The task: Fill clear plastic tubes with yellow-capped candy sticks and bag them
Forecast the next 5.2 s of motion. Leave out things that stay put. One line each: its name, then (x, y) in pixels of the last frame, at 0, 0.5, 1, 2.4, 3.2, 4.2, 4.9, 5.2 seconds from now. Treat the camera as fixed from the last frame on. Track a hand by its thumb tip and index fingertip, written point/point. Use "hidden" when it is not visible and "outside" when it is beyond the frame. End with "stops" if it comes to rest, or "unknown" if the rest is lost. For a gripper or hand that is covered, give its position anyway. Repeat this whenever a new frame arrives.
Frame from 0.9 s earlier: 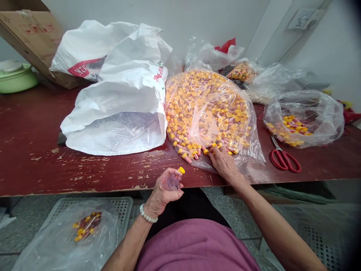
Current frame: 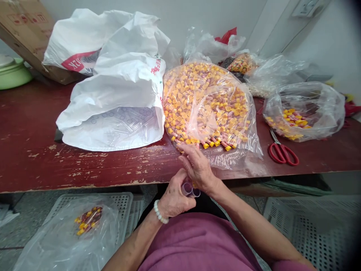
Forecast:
bunch of clear plastic tubes: (190, 188) (169, 173) (177, 178) (177, 172) (166, 175) (181, 185) (97, 230) (74, 231)
yellow-capped candy stick: (195, 186) (176, 169) hidden (185, 169) (177, 170) hidden hidden hidden
yellow-capped candy stick: hidden hidden (185, 179) (182, 175) (173, 175) hidden hidden hidden
yellow-capped candy stick: hidden hidden hidden (198, 147) (169, 168) hidden hidden hidden
left hand: (191, 199)/(197, 182) (181, 186)/(176, 169) (185, 184)/(187, 172) (181, 183)/(184, 169) (175, 187)/(177, 170) (189, 190)/(190, 177) (134, 223)/(136, 210) unknown
right hand: (186, 156)/(182, 145) (205, 146)/(205, 143) (191, 183)/(178, 177) (200, 150)/(199, 144) (203, 146)/(202, 145) (169, 155)/(165, 142) (141, 229)/(128, 197) (155, 193)/(147, 177)

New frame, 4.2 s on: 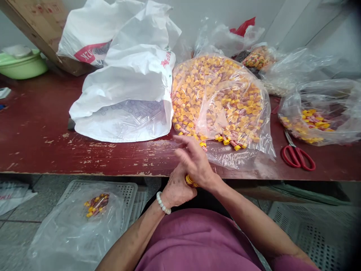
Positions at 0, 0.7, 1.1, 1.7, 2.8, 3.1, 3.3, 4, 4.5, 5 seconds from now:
bunch of clear plastic tubes: (190, 180) (108, 215) (87, 213) (56, 210) hidden hidden hidden hidden hidden hidden
bunch of clear plastic tubes: hidden hidden hidden hidden hidden hidden (112, 130) (134, 146) (133, 147) (125, 147)
left hand: (196, 186)/(197, 173) (140, 212)/(142, 200) unknown
right hand: (179, 150)/(175, 137) (146, 219)/(136, 188) (161, 186)/(155, 170) (161, 171)/(154, 160) (147, 133)/(141, 125) (148, 137)/(142, 131) (147, 137)/(142, 129) (137, 147)/(137, 136) (145, 143)/(145, 133) (152, 133)/(152, 128)

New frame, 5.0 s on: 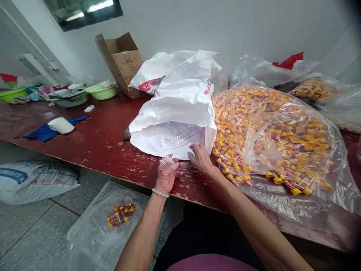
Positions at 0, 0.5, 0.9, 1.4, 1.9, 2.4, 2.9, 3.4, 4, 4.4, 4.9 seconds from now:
bunch of clear plastic tubes: (169, 163) (194, 185) (196, 188) (220, 213) (226, 216) (219, 208) (227, 210) (211, 202) (217, 204) (224, 206) (208, 196)
yellow-capped candy stick: hidden hidden hidden (264, 175) (240, 196) (226, 189) (231, 190) (215, 185) (219, 184) (227, 186) (211, 181)
yellow-capped candy stick: hidden hidden hidden hidden hidden hidden (249, 209) (218, 197) (223, 199) (235, 211) (215, 199)
yellow-capped candy stick: hidden hidden hidden hidden hidden hidden hidden hidden (267, 183) (232, 200) (214, 189)
left hand: (178, 165)/(172, 156) (200, 204)/(204, 183) (208, 201)/(204, 183) (226, 229)/(235, 212) (238, 240)/(242, 215) (229, 229)/(234, 209) (230, 224)/(241, 208) (220, 219)/(224, 204) (220, 216)/(227, 201) (228, 221)/(235, 206) (220, 213)/(216, 190)
right hand: (191, 153)/(191, 149) (208, 179)/(204, 164) (254, 178)/(251, 176) (267, 179)/(264, 179) (252, 208)/(242, 194) (264, 181)/(258, 175) (261, 219)/(246, 199) (269, 195)/(254, 187) (273, 186)/(266, 179) (256, 221)/(246, 204) (256, 184)/(247, 181)

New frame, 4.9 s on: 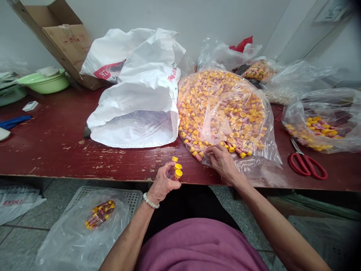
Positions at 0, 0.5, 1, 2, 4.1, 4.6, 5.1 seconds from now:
bunch of clear plastic tubes: (173, 173) (181, 176) (187, 179) (178, 177) (84, 222) hidden hidden
yellow-capped candy stick: (175, 160) (183, 160) (189, 165) (179, 162) hidden hidden hidden
yellow-capped candy stick: (178, 174) (188, 177) (193, 183) (184, 179) hidden hidden hidden
yellow-capped candy stick: (178, 166) (187, 169) (186, 170) (183, 171) hidden hidden hidden
yellow-capped candy stick: hidden (214, 152) (186, 173) (177, 170) hidden hidden hidden
left hand: (182, 184)/(179, 167) (186, 186)/(189, 172) (196, 190)/(197, 176) (183, 188)/(185, 173) (72, 211)/(60, 212) (132, 135)/(139, 127) (137, 136)/(142, 131)
right hand: (211, 155)/(205, 155) (208, 154)/(208, 153) (188, 188)/(187, 174) (208, 153)/(209, 151) (157, 177)/(151, 172) (158, 175)/(151, 172) (158, 154)/(153, 148)

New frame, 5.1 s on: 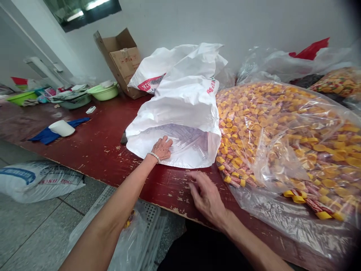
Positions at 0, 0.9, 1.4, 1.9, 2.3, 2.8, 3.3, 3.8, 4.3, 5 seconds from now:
bunch of clear plastic tubes: hidden hidden (160, 150) (157, 155) (172, 159) (175, 166) (185, 181) (189, 188) (217, 220) (229, 234)
yellow-capped candy stick: hidden hidden hidden hidden hidden hidden hidden hidden (310, 216) (245, 237)
left hand: (167, 150)/(173, 145) (169, 143)/(163, 141) (165, 153)/(165, 147) (165, 156)/(161, 150) (178, 166)/(176, 149) (184, 170)/(179, 158) (195, 184)/(186, 169) (205, 196)/(192, 176) (229, 231)/(227, 207) (239, 242)/(241, 219)
right hand: (193, 184)/(187, 175) (185, 147)/(181, 145) (172, 142)/(170, 140) (170, 144)/(168, 141) (173, 152)/(176, 148) (173, 175)/(180, 156) (180, 195)/(191, 165) (314, 212)/(310, 207) (306, 224)/(293, 212) (273, 255)/(247, 239)

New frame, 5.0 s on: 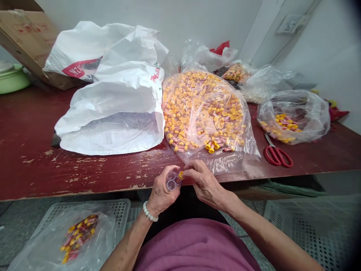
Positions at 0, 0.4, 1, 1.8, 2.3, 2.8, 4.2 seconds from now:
bunch of clear plastic tubes: (173, 181) (168, 175) (180, 177) (169, 175) (176, 174) (174, 176) (177, 175)
yellow-capped candy stick: (180, 176) (175, 171) (188, 175) (178, 171) hidden hidden hidden
yellow-capped candy stick: hidden hidden (185, 168) (171, 166) (179, 165) stops
yellow-capped candy stick: hidden hidden hidden hidden (188, 170) (178, 176) (180, 177)
left hand: (180, 183)/(179, 168) (175, 180)/(173, 164) (183, 183)/(187, 167) (179, 182)/(175, 166) (183, 179)/(184, 166) stops
right hand: (195, 179)/(180, 176) (211, 148)/(213, 146) (194, 167)/(185, 160) (210, 146)/(211, 144) (190, 174)/(179, 168) (193, 181)/(176, 176) (191, 178)/(178, 173)

